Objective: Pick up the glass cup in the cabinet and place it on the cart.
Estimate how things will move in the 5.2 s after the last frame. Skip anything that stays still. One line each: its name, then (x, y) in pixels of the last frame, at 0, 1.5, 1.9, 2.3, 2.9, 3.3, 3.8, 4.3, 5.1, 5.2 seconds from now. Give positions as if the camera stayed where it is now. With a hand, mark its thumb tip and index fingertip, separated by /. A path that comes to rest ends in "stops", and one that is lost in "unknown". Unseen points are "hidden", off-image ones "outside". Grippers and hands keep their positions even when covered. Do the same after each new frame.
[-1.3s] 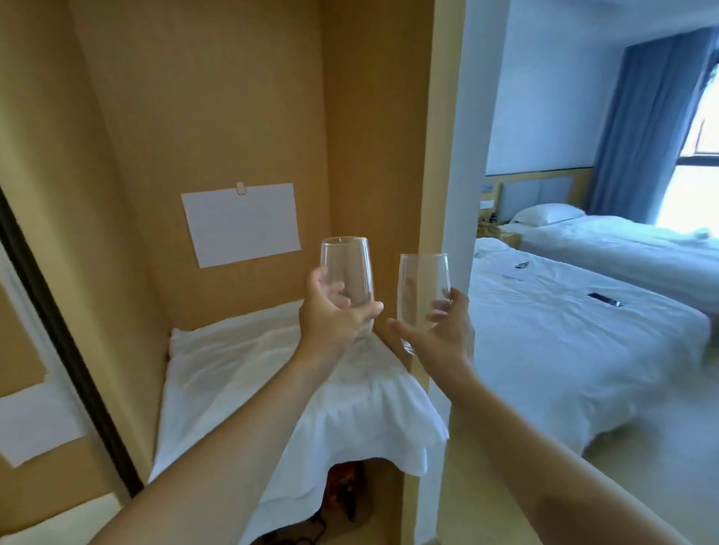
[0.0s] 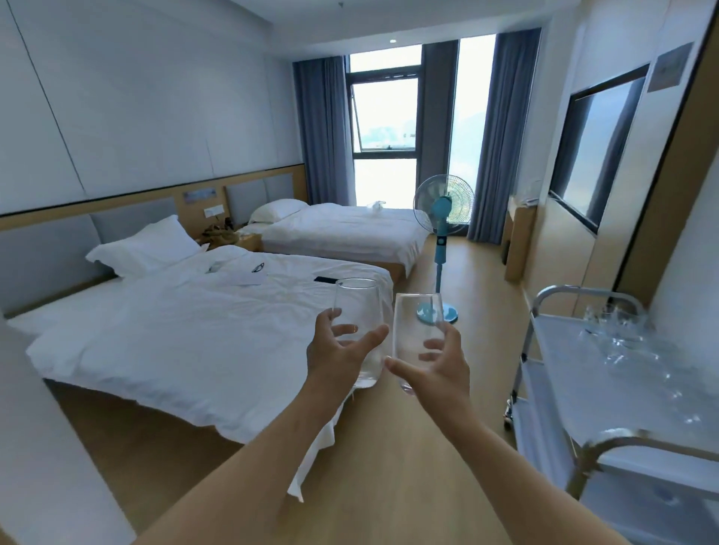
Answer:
tall clear glass tumbler: (357, 331) (432, 279) (462, 291) (490, 299) (521, 312) (552, 327) (624, 350) (640, 362) stops
tall clear glass tumbler: (418, 340) (467, 307) (497, 315) (517, 328) (542, 344) (564, 363) (632, 389) (642, 391) (647, 395) (651, 396)
left hand: (386, 325)/(346, 306) (442, 271)/(434, 273) (472, 283)/(463, 288) (500, 293)/(493, 299) (528, 307)/(530, 316) (559, 327)/(563, 325) (616, 360)/(622, 348) (625, 370)/(652, 354) stops
right hand: (385, 359)/(433, 319) (444, 302)/(486, 305) (475, 309)/(514, 315) (496, 320)/(533, 331) (525, 333)/(560, 353) (544, 350)/(581, 373) (600, 374)/(644, 398) (613, 380)/(658, 398) (619, 385)/(658, 400) (622, 386)/(662, 402)

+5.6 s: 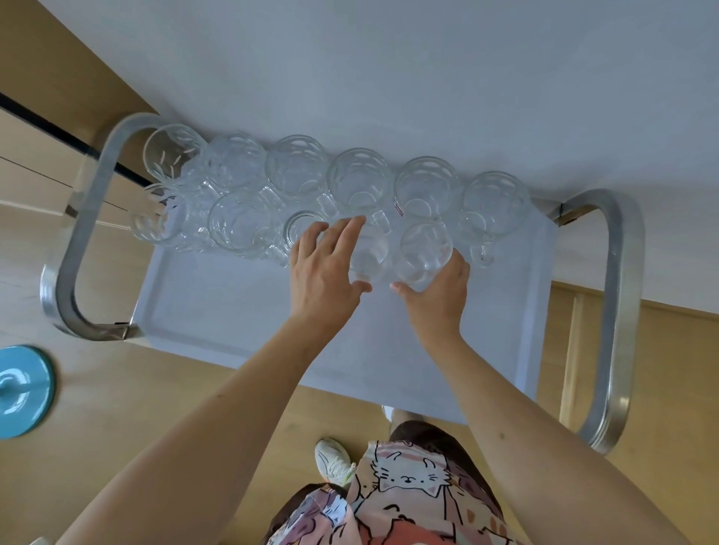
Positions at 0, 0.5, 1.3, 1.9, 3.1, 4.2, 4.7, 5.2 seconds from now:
tall clear glass tumbler: (367, 253) (369, 252) (238, 414) (240, 450) (287, 345) (395, 304) (395, 304) (346, 292)
tall clear glass tumbler: (422, 256) (421, 260) (324, 457) (284, 493) (317, 363) (456, 294) (468, 274) (440, 301)
left hand: (366, 287)/(353, 218) (369, 284)/(352, 217) (269, 442)/(212, 384) (261, 472)/(223, 424) (300, 355)/(270, 327) (405, 318)/(388, 280) (405, 318)/(388, 281) (360, 303)/(333, 269)
right hand: (392, 285)/(441, 249) (392, 289)/(432, 256) (304, 432)/(365, 397) (285, 467)/(307, 458) (312, 354)/(342, 333) (443, 287)/(481, 281) (450, 270)/(494, 267) (390, 288)/(410, 280)

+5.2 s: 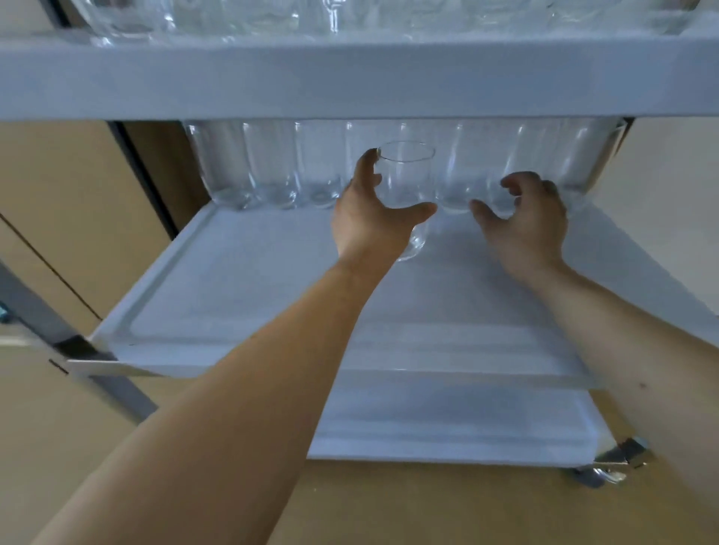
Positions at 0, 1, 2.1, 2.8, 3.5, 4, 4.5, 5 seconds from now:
tall clear glass tumbler: (404, 198) (196, 189) hidden hidden hidden hidden hidden hidden
left hand: (438, 203)/(379, 149) (225, 190)/(176, 145) outside unknown
right hand: (475, 203)/(503, 186) (271, 234)/(286, 210) (94, 353)/(235, 289) unknown

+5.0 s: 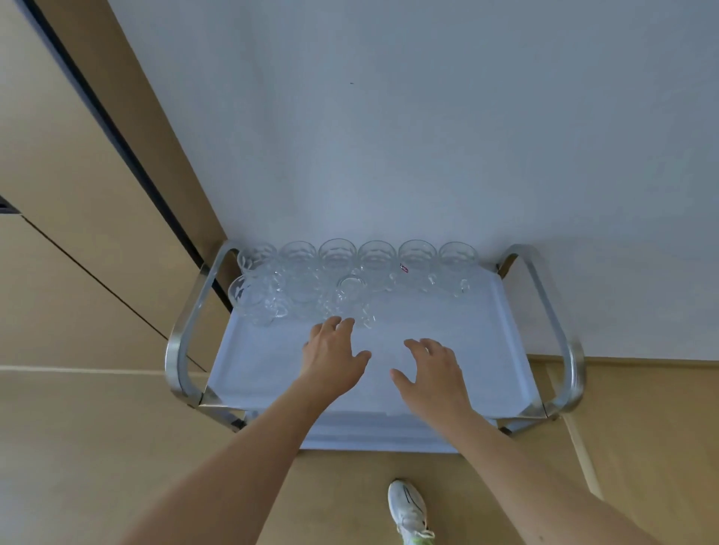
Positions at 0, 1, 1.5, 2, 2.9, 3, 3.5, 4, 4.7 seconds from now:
clear glass mug with handle: (352, 298) (357, 299) (378, 315) (361, 298) (350, 295) (350, 295) (350, 295) hidden hidden
left hand: (367, 349)/(347, 316) (375, 309)/(355, 280) (374, 340)/(352, 303) (327, 332)/(311, 301) (330, 321)/(315, 289) (339, 322)/(324, 286) (494, 373)/(489, 311) outside outside
right hand: (393, 365)/(408, 337) (386, 310)/(392, 316) (388, 289)/(374, 305) (347, 314)/(365, 273) (361, 320)/(378, 276) (369, 325)/(389, 278) (505, 394)/(554, 340) outside outside

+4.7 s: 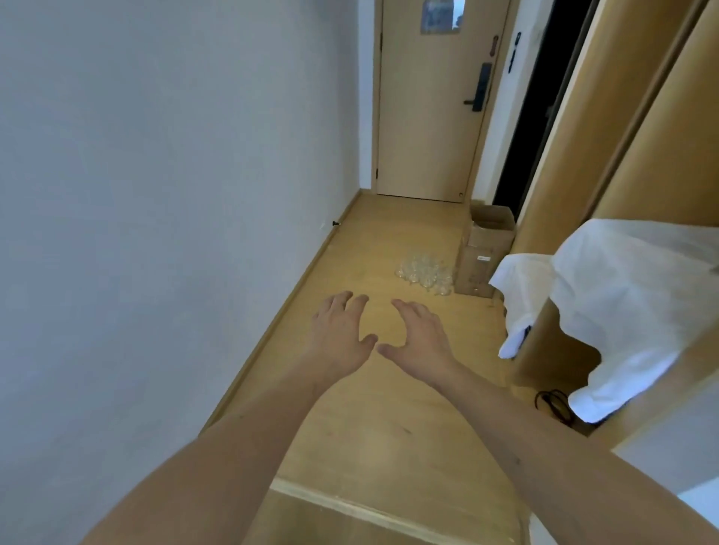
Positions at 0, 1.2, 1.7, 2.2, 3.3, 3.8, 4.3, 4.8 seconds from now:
dimpled glass mug with handle: hidden outside outside outside outside (697, 252) (611, 256) (562, 344)
tall clear glass tumbler: hidden outside outside outside outside (649, 303) (521, 341) (431, 445)
left hand: (375, 333)/(362, 293) (475, 241)/(486, 217) (592, 233)/(609, 212) (698, 251)/outside outside (665, 260)/(709, 234) (578, 253)/(631, 248) (539, 305)/(578, 381)
right hand: (376, 344)/(395, 299) (483, 252)/(514, 238) (597, 244)/(642, 236) (702, 260)/outside (696, 275)/outside (630, 274)/(688, 296) (556, 290)/(571, 331) (455, 373)/(400, 446)

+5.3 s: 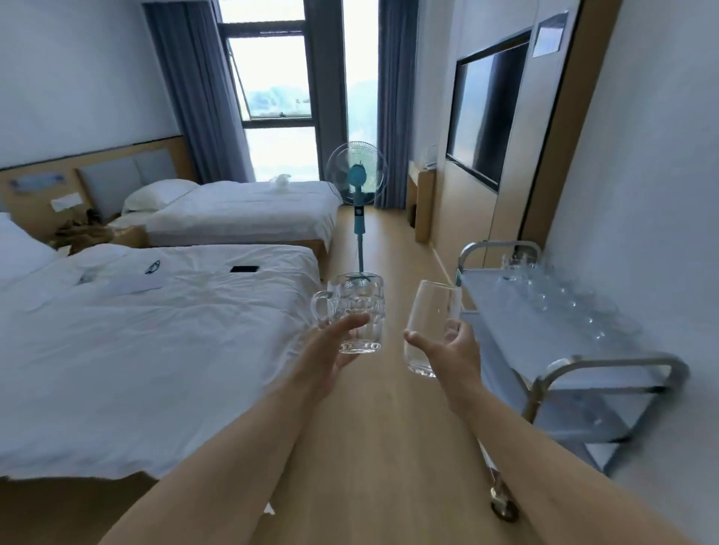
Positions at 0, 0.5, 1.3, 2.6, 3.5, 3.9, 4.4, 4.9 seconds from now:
dimpled glass mug with handle: (356, 314) (385, 294) (460, 244) (514, 268) (556, 299) (558, 297) (556, 296) (552, 288)
tall clear glass tumbler: (431, 328) (447, 322) (492, 274) (549, 306) (576, 336) (579, 337) (571, 333) (539, 307)
left hand: (373, 324)/(368, 313) (399, 298)/(399, 293) (444, 237)/(466, 245) (520, 268)/(523, 262) (549, 313)/(555, 290) (557, 314)/(553, 290) (550, 313)/(554, 288) (529, 290)/(543, 283)
right hand: (405, 331)/(444, 321) (423, 317)/(460, 317) (474, 265)/(501, 271) (527, 293)/(557, 307) (554, 320)/(583, 333) (557, 322)/(587, 335) (550, 318)/(580, 331) (520, 295)/(545, 304)

